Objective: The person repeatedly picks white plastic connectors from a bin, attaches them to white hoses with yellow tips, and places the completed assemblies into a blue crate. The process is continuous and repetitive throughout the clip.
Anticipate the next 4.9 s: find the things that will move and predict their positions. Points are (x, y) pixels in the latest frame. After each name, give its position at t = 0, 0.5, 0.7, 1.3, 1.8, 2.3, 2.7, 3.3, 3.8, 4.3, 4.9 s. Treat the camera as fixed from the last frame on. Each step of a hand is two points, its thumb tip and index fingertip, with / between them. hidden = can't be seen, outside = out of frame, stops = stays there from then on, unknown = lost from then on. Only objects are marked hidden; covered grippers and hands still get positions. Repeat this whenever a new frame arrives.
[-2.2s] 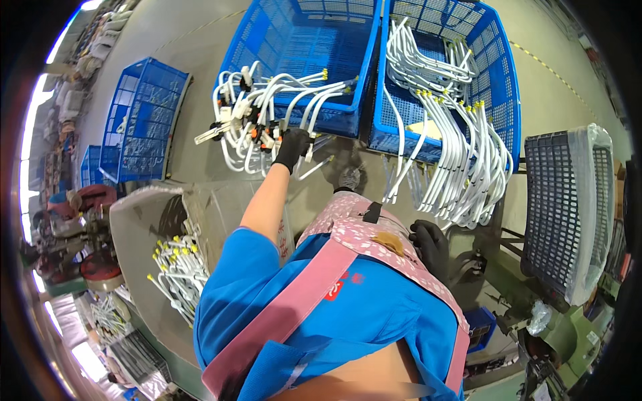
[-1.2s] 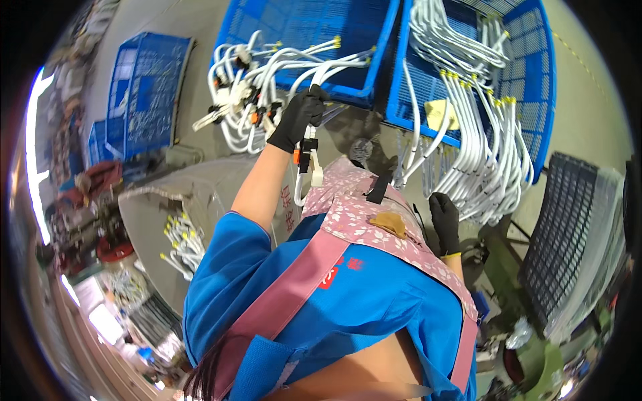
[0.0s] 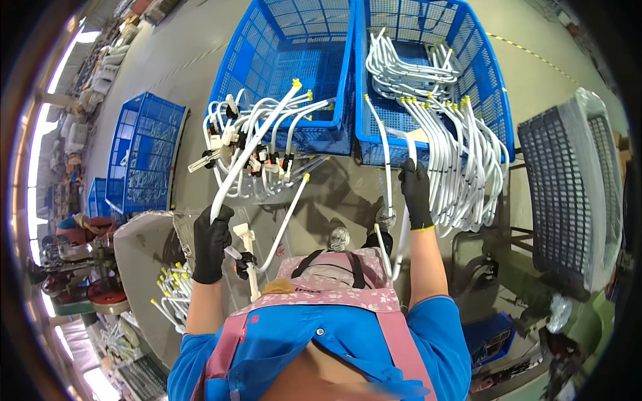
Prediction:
white bent tube with yellow tips and black and cream fittings: (229, 190) (246, 208) (325, 218) (482, 372) (517, 334) (523, 311) (519, 305) (526, 299) (529, 300) (530, 312) (502, 351)
plain white bent tube with yellow tips: (407, 206) (451, 278) (459, 321) (458, 377) (491, 354) (523, 292) (520, 286) (527, 279) (530, 283) (528, 306) (496, 352)
round white plastic connector: hidden hidden hidden hidden hidden hidden hidden hidden hidden (593, 295) (541, 348)
left hand: (226, 210)/(231, 214) (231, 240)/(228, 235) (259, 261)/(258, 249) (465, 361)/(479, 350) (530, 318)/(535, 319) (599, 209)/(599, 209) (576, 188)/(577, 190) (584, 204)/(576, 196) (582, 188)/(579, 185) (591, 284)/(590, 282) (532, 343)/(540, 342)
right hand: (408, 162)/(401, 169) (461, 313)/(463, 315) (466, 350)/(469, 355) outside (473, 373)/(481, 371) (492, 354)/(499, 353) (492, 347)/(493, 347) (502, 341)/(499, 345) (503, 341)/(502, 344) (503, 353)/(510, 346) (478, 382)/(485, 378)

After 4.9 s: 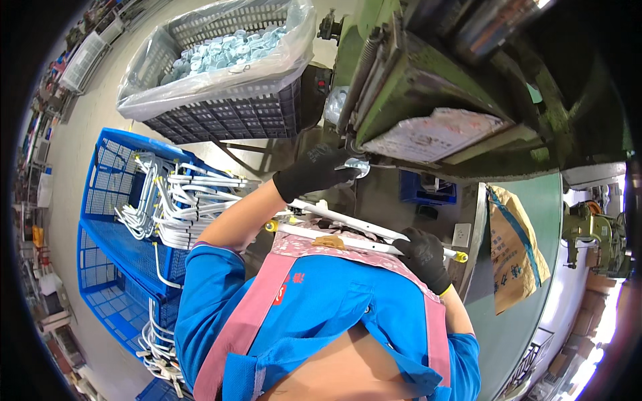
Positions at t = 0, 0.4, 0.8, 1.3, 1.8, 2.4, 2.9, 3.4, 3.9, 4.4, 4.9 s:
white bent tube with yellow tips and black and cream fittings: (356, 223) (352, 211) (334, 179) (326, 167) (328, 167) (331, 166) (327, 167) (332, 168) (332, 164) (328, 164) (327, 163)
plain white bent tube with yellow tips: (343, 241) (340, 234) (324, 205) (330, 193) (333, 192) (327, 184) (337, 154) (349, 153) (343, 153) (339, 156) (333, 154)
left hand: (356, 177)/(363, 158) (305, 173)/(302, 158) (269, 179)/(269, 172) (275, 168)/(271, 160) (278, 166)/(275, 166) (271, 168)/(274, 163) (275, 165)/(276, 158) (275, 166)/(276, 160) (284, 168)/(277, 153) (344, 250)/(356, 225) (338, 233)/(335, 198)
right hand: (399, 253)/(396, 245) (399, 236)/(397, 228) (394, 198)/(387, 188) (396, 189)/(389, 177) (392, 193)/(388, 183) (391, 208)/(390, 193) (384, 183)/(385, 168) (377, 206)/(379, 178) (368, 205)/(388, 171) (368, 194)/(385, 164) (369, 193)/(374, 178)

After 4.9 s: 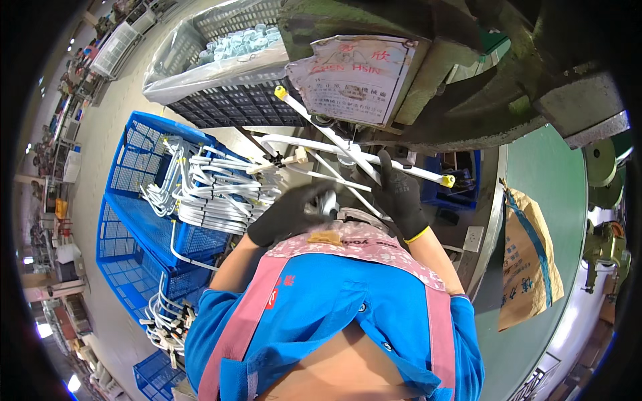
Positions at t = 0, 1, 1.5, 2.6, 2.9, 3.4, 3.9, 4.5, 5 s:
white bent tube with yellow tips and black and cream fittings: (329, 148) (335, 147) (340, 152) (336, 183) (350, 184) (329, 183) (324, 205) (322, 202) (305, 188)
plain white bent tube with yellow tips: (336, 139) (343, 154) (351, 153) (327, 178) (333, 182) (306, 175) (305, 186) (321, 190) (316, 178)
round white plastic connector: (327, 204) (358, 158) (363, 160) hidden hidden hidden hidden hidden hidden
left hand: (330, 216)/(332, 181) (308, 144)/(312, 121) (308, 139)/(316, 124) (336, 192)/(350, 172) (332, 184)/(338, 173) (256, 151)/(257, 145) (253, 54)/(254, 53) (289, 48)/(289, 44) (266, 61)/(258, 63)
right hand: (371, 181)/(376, 166) (389, 183)/(397, 166) (392, 184)/(402, 172) (347, 198)/(354, 183) (365, 254)/(364, 246) (397, 254)/(396, 245) (363, 244)/(364, 231) (360, 266)/(362, 254) (359, 244)/(361, 234)

